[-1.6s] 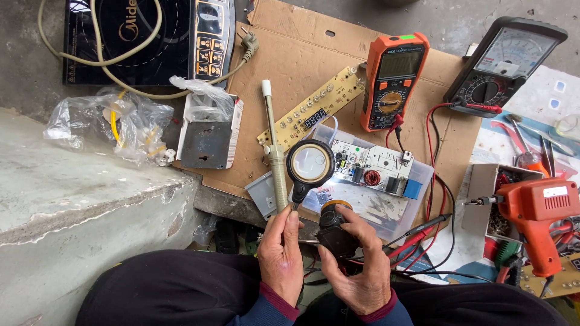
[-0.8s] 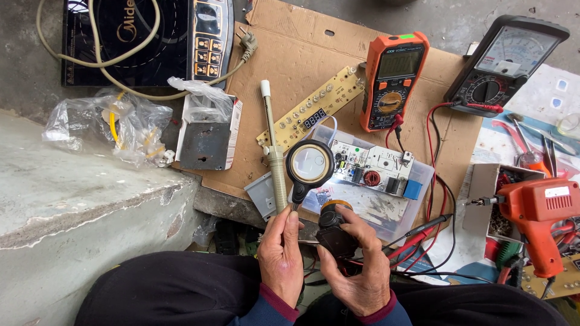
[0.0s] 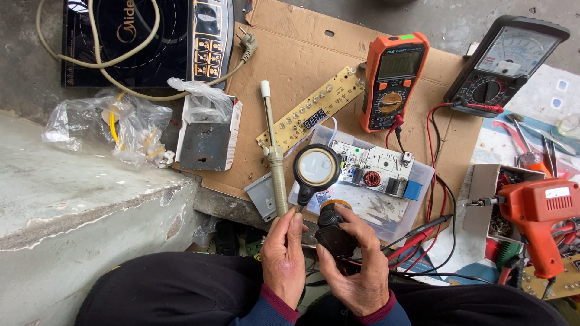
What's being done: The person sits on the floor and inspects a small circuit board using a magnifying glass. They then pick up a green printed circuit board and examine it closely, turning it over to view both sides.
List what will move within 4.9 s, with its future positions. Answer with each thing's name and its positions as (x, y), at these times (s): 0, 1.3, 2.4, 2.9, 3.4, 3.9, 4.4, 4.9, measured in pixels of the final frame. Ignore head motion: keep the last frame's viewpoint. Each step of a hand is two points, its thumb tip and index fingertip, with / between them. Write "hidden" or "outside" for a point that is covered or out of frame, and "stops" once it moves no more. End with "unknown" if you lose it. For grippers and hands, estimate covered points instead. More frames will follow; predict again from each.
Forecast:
black magnifying glass on a clip stand: (316, 168) (331, 178) (333, 183) stops
left hand: (299, 221)/(302, 211) (307, 228)/(311, 218) (308, 233)/(312, 223) stops
right hand: (320, 251)/(345, 226) (323, 256)/(332, 219) (319, 259)/(331, 233) stops

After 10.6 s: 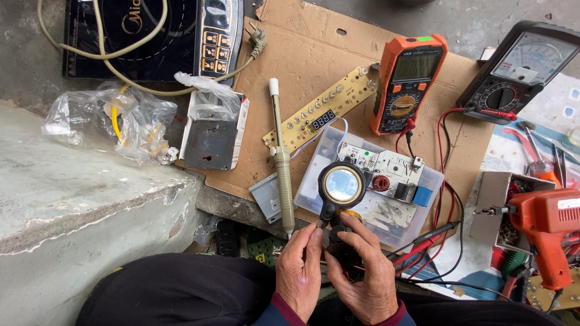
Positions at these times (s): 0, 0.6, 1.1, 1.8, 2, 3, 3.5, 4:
black magnifying glass on a clip stand: (342, 185) (342, 184) (343, 182) (343, 179) (343, 179) (298, 157) stops
black and gold headlamp: (343, 237) (344, 237) (345, 235) (345, 234) (345, 234) (430, 248) (438, 240) (446, 247)
left hand: (320, 237)/(322, 225) (320, 237)/(323, 225) (320, 236)/(324, 223) (320, 234)/(325, 222) (321, 233)/(325, 220) (282, 219)/(295, 203) (283, 220)/(297, 204) (284, 220)/(299, 204)
right hand: (327, 261)/(342, 234) (328, 260)/(342, 235) (328, 257)/(345, 233) (327, 256)/(346, 231) (327, 255)/(346, 230) (414, 249)/(455, 213) (452, 243)/(456, 230) (477, 253)/(461, 222)

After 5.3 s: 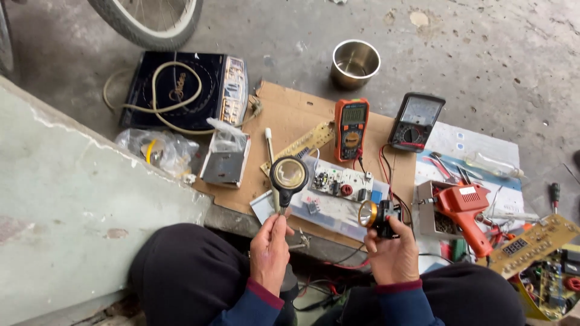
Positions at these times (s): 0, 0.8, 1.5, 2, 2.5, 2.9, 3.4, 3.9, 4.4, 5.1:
black magnifying glass on a clip stand: (289, 174) (296, 55) (304, 73) (295, 70) (279, 69) (288, 59) stops
black and gold headlamp: (380, 216) (461, 145) (438, 159) (418, 170) (426, 166) stops
left hand: (281, 222)/(291, 226) (294, 92)/(291, 90) (293, 108)/(289, 109) (292, 107)/(288, 116) (284, 112)/(283, 109) (296, 174)/(297, 170) (320, 203)/(308, 180) (315, 202)/(309, 189) (317, 197)/(304, 183) (316, 195)/(304, 182)
right hand: (394, 222)/(388, 217) (450, 153)/(480, 128) (431, 168)/(438, 149) (418, 179)/(420, 162) (461, 165)/(477, 144) (432, 201)/(447, 165) (325, 249)/(330, 220) (312, 258)/(313, 234) (311, 264)/(310, 241) (308, 265)/(308, 244)

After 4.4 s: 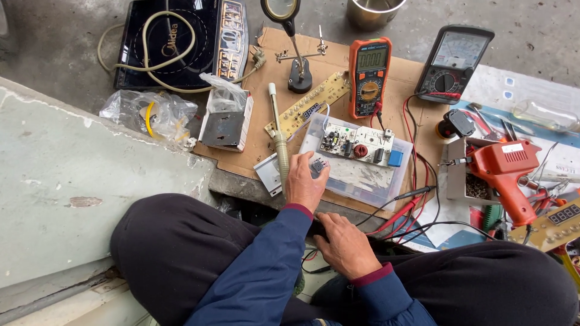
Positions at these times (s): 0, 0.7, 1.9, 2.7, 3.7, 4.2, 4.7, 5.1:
green and white circuit board: (360, 145) (360, 145) (356, 154) (355, 166) (356, 170) (354, 160) (372, 175) (370, 176)
left hand: (326, 169)/(312, 154) (325, 166)/(312, 153) (319, 161)/(320, 157) (313, 149)/(318, 146) (326, 151)/(327, 154) (320, 159)/(316, 156) (322, 180)/(307, 172) (324, 182)/(327, 170)
right hand: (319, 239)/(319, 216) (316, 241)/(316, 219) (359, 174)/(365, 158) (381, 161)/(368, 163) (382, 157)/(377, 160) (396, 183)/(379, 197) (392, 182)/(399, 182) (390, 173)/(397, 165)

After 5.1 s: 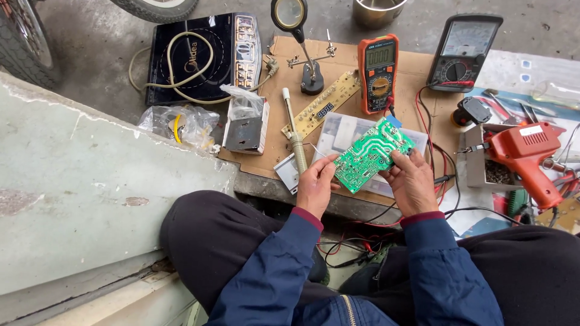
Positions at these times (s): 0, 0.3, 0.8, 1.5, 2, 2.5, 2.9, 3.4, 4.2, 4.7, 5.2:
green and white circuit board: (372, 155) (367, 148) (366, 141) (366, 140) (365, 142) (365, 142) (362, 141) (360, 141) (361, 141) (364, 140) (365, 140)
left hand: (333, 167)/(336, 156) (336, 169)/(338, 160) (341, 173)/(339, 161) (343, 174)/(340, 161) (343, 171)/(341, 160) (341, 173)/(339, 161) (337, 168)/(335, 163) (337, 168)/(334, 164) (338, 168)/(334, 164) stops
right hand: (392, 152)/(398, 145) (378, 160)/(387, 143) (371, 166)/(387, 133) (372, 167)/(385, 134) (371, 167)/(385, 137) (371, 167)/(382, 138) (368, 165)/(374, 142) (366, 165)/(371, 144) (367, 165)/(372, 144) (368, 164)/(375, 146) (371, 165)/(377, 147)

